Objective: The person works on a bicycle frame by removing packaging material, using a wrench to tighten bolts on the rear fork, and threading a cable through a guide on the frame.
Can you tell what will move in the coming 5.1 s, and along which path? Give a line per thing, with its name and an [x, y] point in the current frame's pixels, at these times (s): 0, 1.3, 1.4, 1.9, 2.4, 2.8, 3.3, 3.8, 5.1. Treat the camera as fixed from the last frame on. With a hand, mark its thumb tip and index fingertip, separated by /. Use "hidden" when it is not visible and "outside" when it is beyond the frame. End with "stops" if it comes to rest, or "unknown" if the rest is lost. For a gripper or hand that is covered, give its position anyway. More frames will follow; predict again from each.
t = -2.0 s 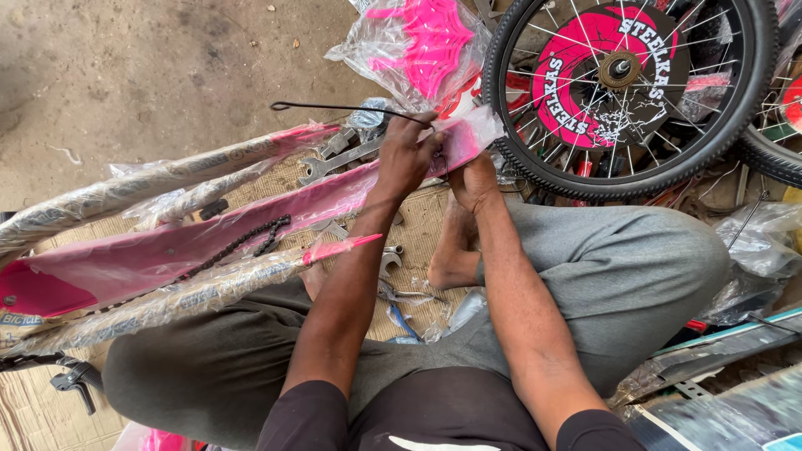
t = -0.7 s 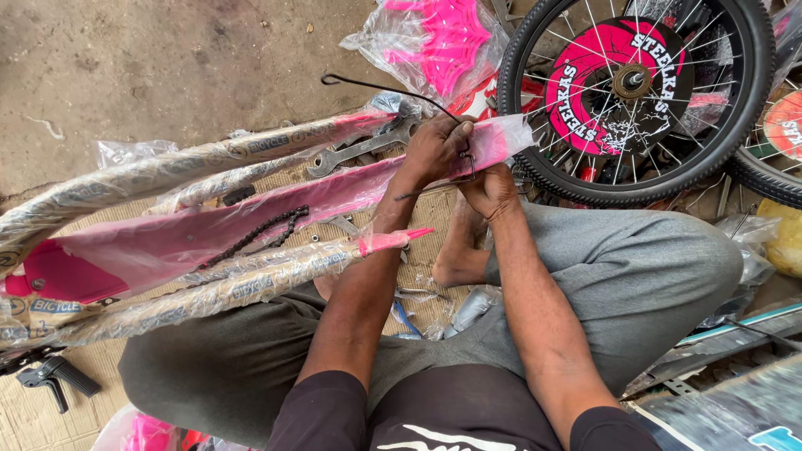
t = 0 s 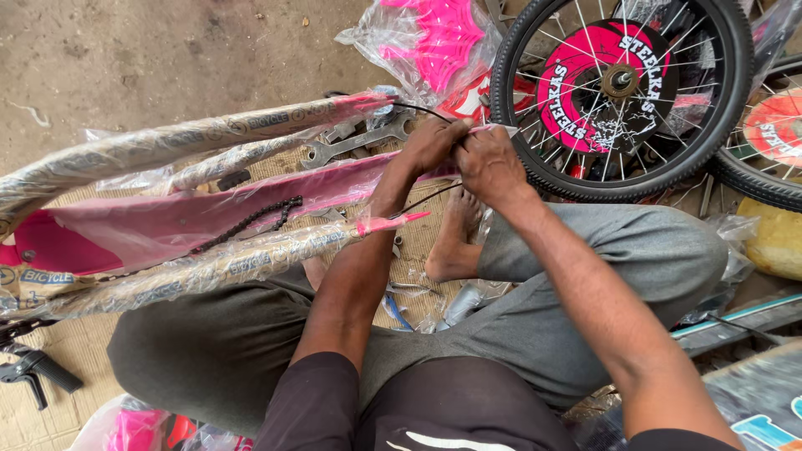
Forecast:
plastic-wrapped pink bicycle frame: [169, 200] [117, 209] stops
black wire mudguard stay: [439, 119] [443, 111] [441, 109] [430, 117] [425, 123] [438, 123] [427, 130] [447, 167] [454, 123]
clear plastic mudguard sleeve: [345, 183] [335, 198] stops
left hand: [466, 123]/[455, 151] [422, 94]/[430, 81] [402, 87]/[413, 71] [351, 84]/[357, 76] [369, 83]/[367, 73] [361, 76]/[364, 67] [365, 131]/[363, 121] [445, 216]/[446, 197] [420, 254]/[405, 227]
right hand: [463, 158]/[460, 157] [453, 113]/[448, 119] [450, 113]/[447, 118] [427, 106]/[423, 129] [418, 120]/[424, 143] [425, 100]/[422, 126] [428, 183]/[421, 168] [442, 215]/[426, 202] [395, 276]/[381, 272]

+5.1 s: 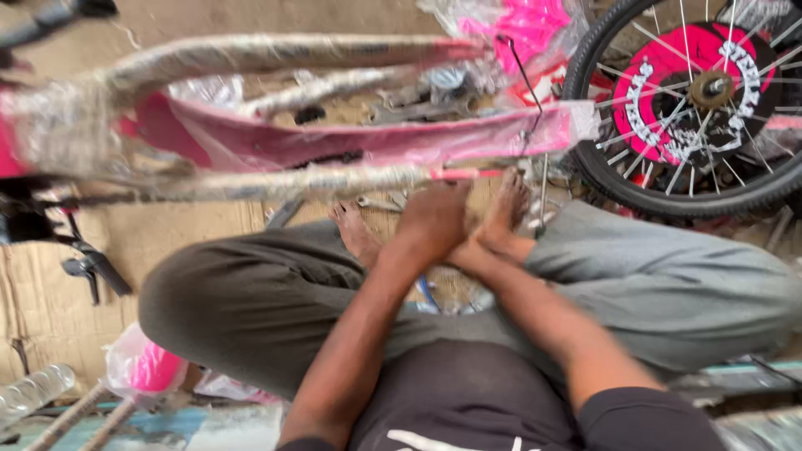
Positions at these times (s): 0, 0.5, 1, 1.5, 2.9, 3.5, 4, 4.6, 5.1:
plastic-wrapped pink bicycle frame: [207, 113] [207, 113] [207, 113] [207, 113] [245, 108] [231, 83] [231, 93] stops
pink mudguard: [345, 142] [345, 142] [345, 142] [353, 128] [343, 124] [333, 121] [341, 128] [343, 129] [333, 126]
black wire mudguard stay: [533, 106] [533, 106] [533, 106] [533, 106] [551, 89] [545, 89] [559, 91] [554, 94] [559, 85]
blue-handled pliers: [426, 288] [448, 251] [473, 208] stops
left hand: [477, 214]/[468, 186] [444, 251]/[432, 223] [447, 231]/[444, 211] [471, 167]/[478, 170] [530, 125]/[535, 134] [540, 121]/[532, 112] [534, 132]/[524, 121] [528, 130]/[520, 122] [531, 123]/[523, 118]
right hand: [431, 246]/[418, 239] [423, 254]/[417, 250] [491, 222]/[491, 211] [566, 135]/[570, 101] [572, 90]/[584, 71] [542, 118]/[530, 130] [543, 122]/[536, 127] [537, 117]/[529, 130] [524, 124]/[516, 121]

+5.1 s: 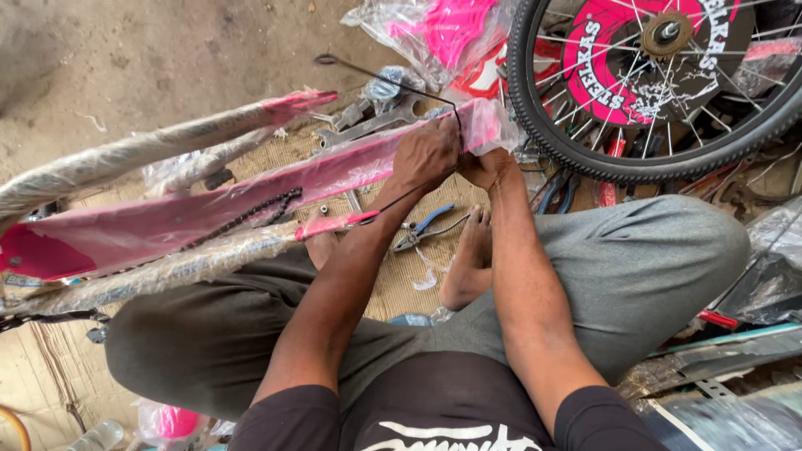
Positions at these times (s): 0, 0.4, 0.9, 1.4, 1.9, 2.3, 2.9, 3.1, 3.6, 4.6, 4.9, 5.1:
black wire mudguard stay: [445, 105] [445, 110] [439, 109] [435, 117] [436, 117] [435, 119] [436, 120] [433, 117] [435, 120] [434, 119] [436, 130] [424, 123]
left hand: [457, 132]/[449, 127] [457, 139]/[444, 137] [455, 142]/[446, 131] [454, 146]/[444, 144] [454, 144]/[445, 135] [453, 142]/[444, 137] [452, 140]/[442, 133] [454, 138]/[443, 138] [454, 142]/[447, 136] [444, 139]/[436, 138] [450, 173]/[442, 170] [451, 188]/[445, 184]
right hand: [468, 122]/[459, 121] [472, 123]/[456, 121] [473, 127]/[454, 127] [466, 126]/[458, 132] [461, 124]/[455, 127] [460, 123]/[450, 128] [464, 121]/[454, 122] [462, 122]/[449, 124] [467, 121]/[452, 123] [462, 122]/[451, 124] [457, 142]/[444, 143] [455, 153]/[437, 161]

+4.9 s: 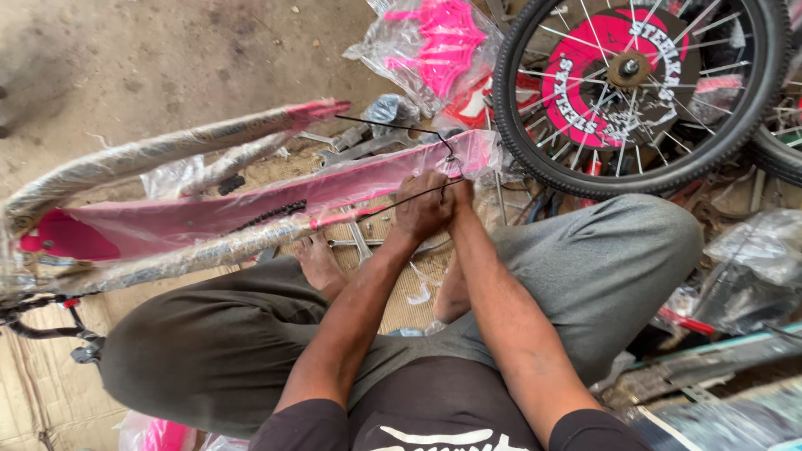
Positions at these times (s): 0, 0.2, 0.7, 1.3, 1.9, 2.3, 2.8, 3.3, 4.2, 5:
plastic-wrapped pink bicycle frame: [153, 203] [153, 203] [153, 203] [153, 203] [153, 203] [162, 200] [171, 193] [168, 201] [177, 206] [164, 203]
black wire mudguard stay: [436, 135] [427, 129] [430, 126] [418, 117] [419, 134] [406, 125] [578, 147] [459, 190] [479, 204] [479, 204]
clear plastic mudguard sleeve: [353, 183] [353, 183] [353, 183] [353, 183] [353, 183] [353, 183] [365, 174] [362, 176] [364, 177] [327, 184]
left hand: [447, 182]/[440, 180] [448, 197]/[442, 194] [453, 167]/[443, 158] [457, 131]/[458, 129] [442, 171]/[416, 143] [419, 160]/[407, 137] [447, 150]/[427, 138] [450, 148]/[428, 148] [441, 152]/[420, 154] [375, 172]/[357, 167]
right hand: [453, 160]/[441, 161] [451, 171]/[435, 177] [450, 172]/[438, 177] [449, 176]/[442, 182] [434, 117]/[441, 76] [421, 111]/[421, 103] [598, 112]/[582, 117] [466, 165]/[464, 161] [449, 201]/[454, 193] [438, 146]/[445, 131]

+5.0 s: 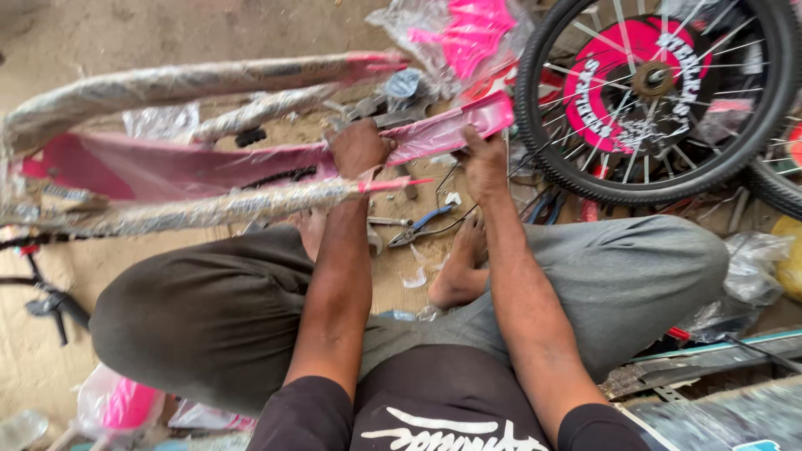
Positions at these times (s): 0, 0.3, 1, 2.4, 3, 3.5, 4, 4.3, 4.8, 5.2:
plastic-wrapped pink bicycle frame: [169, 144] [162, 141] [148, 134] [125, 148] [141, 155] [151, 163] [152, 158] [154, 155] stops
pink mudguard: [276, 163] [281, 161] [292, 153] [300, 160] [304, 166] [312, 165] [300, 164] [303, 161] stops
clear plastic mudguard sleeve: [345, 150] [348, 153] [326, 158] [282, 164] [277, 169] [271, 172] stops
large steel open-end wrench: [366, 217] [366, 217] [366, 217] [366, 217] [366, 217] [406, 210] [454, 202] [421, 144] [411, 151] [419, 157]
left hand: [394, 145]/[376, 138] [438, 126]/[428, 115] [353, 158]/[329, 143] [319, 160]/[302, 145] [319, 186]/[328, 188] [416, 179]/[401, 176] [326, 161]/[356, 145] [326, 163]/[360, 145] [318, 164]/[362, 140] [319, 160]/[361, 136]
right hand: [468, 128]/[475, 113] [413, 147]/[403, 147] [381, 164]/[372, 172] [442, 130]/[446, 122] [384, 194]/[388, 191] [373, 216]/[374, 203] [476, 203]/[473, 194] [443, 147]/[439, 146] [429, 166]/[425, 156] [433, 166]/[429, 157]

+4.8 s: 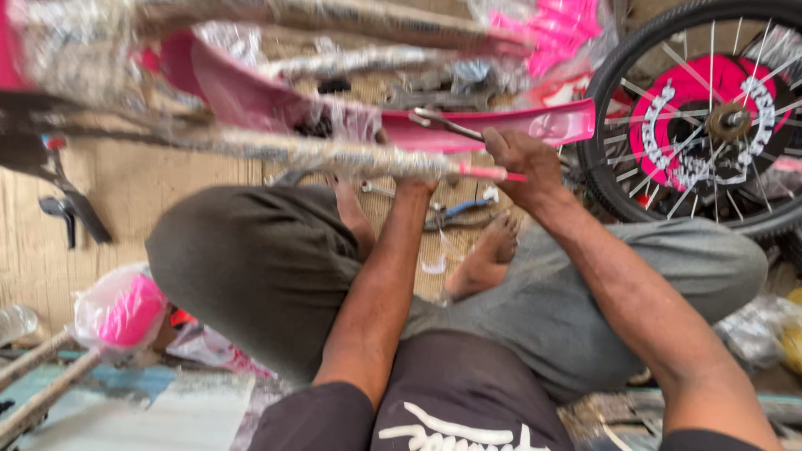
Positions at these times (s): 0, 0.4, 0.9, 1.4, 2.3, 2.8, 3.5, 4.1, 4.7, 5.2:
plastic-wrapped pink bicycle frame: [219, 75] [220, 72] [222, 70] [237, 73] [236, 69] [239, 72] [252, 78] [293, 114] [270, 114] [276, 104]
pink mudguard: [357, 121] [361, 124] [360, 115] [370, 127] [368, 120] [371, 127] [369, 127] [379, 142] [364, 142] [379, 135]
large steel open-end wrench: [482, 138] [487, 146] [480, 143] [488, 152] [524, 146] [524, 158] [612, 130] [613, 112] [625, 99] [616, 103]
left hand: [371, 129]/[420, 116] [373, 124]/[420, 112] [376, 127]/[422, 115] [381, 122]/[426, 110] [406, 121]/[446, 109] [404, 120]/[440, 107] [450, 125]/[481, 110] [499, 129]/[538, 104] [482, 135]/[522, 104] [486, 117]/[525, 91]
right hand: [490, 158]/[489, 146] [493, 159]/[491, 149] [493, 162]/[493, 154] [502, 159]/[496, 146] [530, 165]/[526, 151] [535, 175]/[526, 152] [628, 155]/[630, 139] [648, 136]/[618, 115] [625, 125]/[599, 101] [640, 112]/[609, 92]

